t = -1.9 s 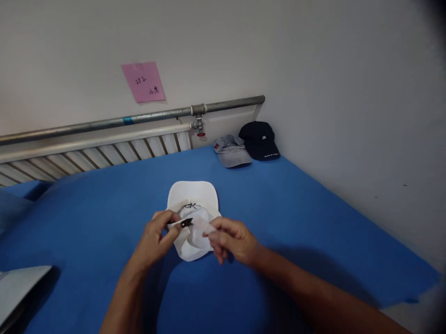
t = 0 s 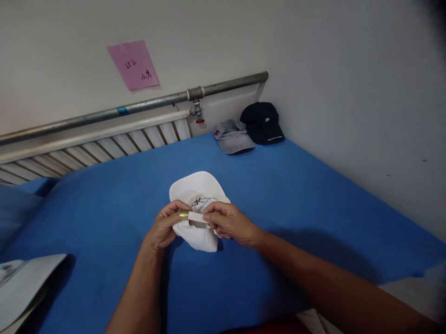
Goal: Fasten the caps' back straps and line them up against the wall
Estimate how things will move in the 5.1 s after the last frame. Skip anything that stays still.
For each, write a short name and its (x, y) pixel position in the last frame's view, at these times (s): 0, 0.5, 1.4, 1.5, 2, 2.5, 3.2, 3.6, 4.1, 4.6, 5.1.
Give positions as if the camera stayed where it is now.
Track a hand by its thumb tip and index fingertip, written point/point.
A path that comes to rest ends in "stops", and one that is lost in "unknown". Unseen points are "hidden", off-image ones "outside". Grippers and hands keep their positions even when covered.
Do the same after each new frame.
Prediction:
white cK cap: (199, 210) (198, 210) (200, 210) (200, 211) (200, 212) (200, 213) (201, 215) (201, 216) (198, 218) stops
left hand: (187, 212)/(188, 211) (188, 213)/(188, 213) (193, 216)/(193, 215) (194, 217)/(194, 216) (198, 225)/(196, 219) (201, 224)/(199, 220) (196, 233)/(194, 234) (196, 233)/(193, 235) (189, 232)/(190, 226) (195, 230)/(192, 236) (187, 230)/(186, 232)
right hand: (203, 217)/(205, 218) (205, 217)/(206, 218) (206, 219)/(202, 216) (206, 223)/(203, 214) (208, 227)/(204, 215) (205, 226)/(205, 218) (201, 237)/(206, 239) (200, 233)/(207, 237) (202, 223)/(208, 227) (200, 229)/(204, 232) (209, 229)/(203, 220)

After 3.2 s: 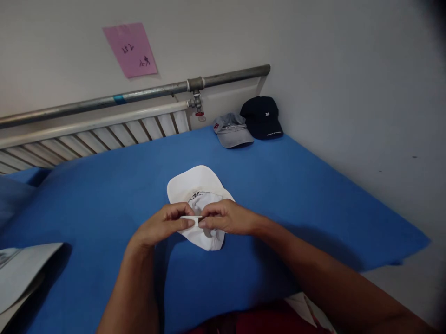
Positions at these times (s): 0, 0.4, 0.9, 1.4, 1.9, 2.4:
white cK cap: (199, 205) (200, 206) (197, 207) (196, 208) (197, 208) (199, 217)
left hand: (195, 222)/(193, 223) (195, 222)/(192, 224) (187, 221)/(189, 215) (194, 218)/(190, 225) (186, 219)/(185, 221) (168, 210)/(168, 214)
right hand: (199, 226)/(204, 228) (199, 222)/(206, 225) (200, 212)/(206, 216) (198, 218)/(203, 221) (207, 217)/(202, 210) (222, 201)/(215, 198)

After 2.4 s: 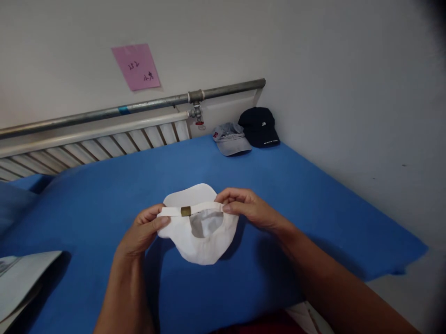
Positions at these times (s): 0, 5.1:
white cK cap: (199, 224) (179, 242)
right hand: (221, 208)/(214, 205) (207, 210)/(206, 212)

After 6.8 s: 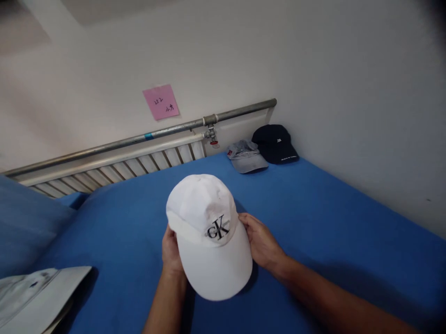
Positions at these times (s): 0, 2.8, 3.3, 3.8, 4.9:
white cK cap: (209, 234) hidden (221, 248) (210, 241) (199, 199)

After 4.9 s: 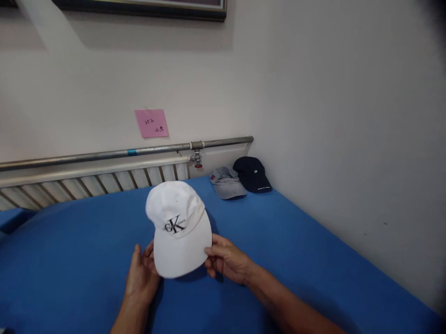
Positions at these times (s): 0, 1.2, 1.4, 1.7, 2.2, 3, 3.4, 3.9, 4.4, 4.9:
white cK cap: (178, 228) (197, 185) stops
left hand: (144, 245)/(158, 237) (165, 236)/(174, 239) (167, 235)/(175, 239) (170, 235)/(176, 239) (171, 237)/(177, 241) (174, 234)/(179, 239) (174, 236)/(179, 239) (176, 230)/(181, 236) (43, 321)/(46, 320) outside
right hand: (203, 250)/(201, 242) (207, 192)/(206, 193) (208, 193)/(208, 194) (211, 198)/(212, 196) (197, 209)/(191, 203) (203, 206)/(199, 203) (202, 204)/(197, 202) (201, 224)/(193, 219) (192, 249)/(187, 247) (197, 253)/(190, 257)

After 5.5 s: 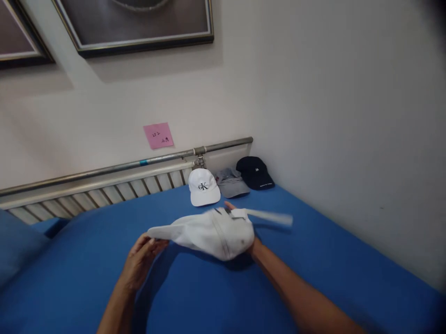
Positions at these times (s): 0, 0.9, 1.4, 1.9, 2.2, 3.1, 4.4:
pale grey-white cap: (209, 234) (189, 250) (193, 257) (191, 256) (191, 256) (195, 263) (195, 263)
left hand: (157, 237)/(159, 233) (185, 265)/(189, 264) (183, 262)/(185, 260) (185, 261)/(187, 261) (181, 259)/(182, 262) (186, 261)/(183, 272) (191, 264)/(188, 272)
right hand: (227, 215)/(222, 208) (210, 246)/(207, 245) (212, 238)/(201, 233) (196, 266)/(199, 269) (195, 255)/(197, 258) (191, 265)/(192, 265) (197, 266)/(196, 254)

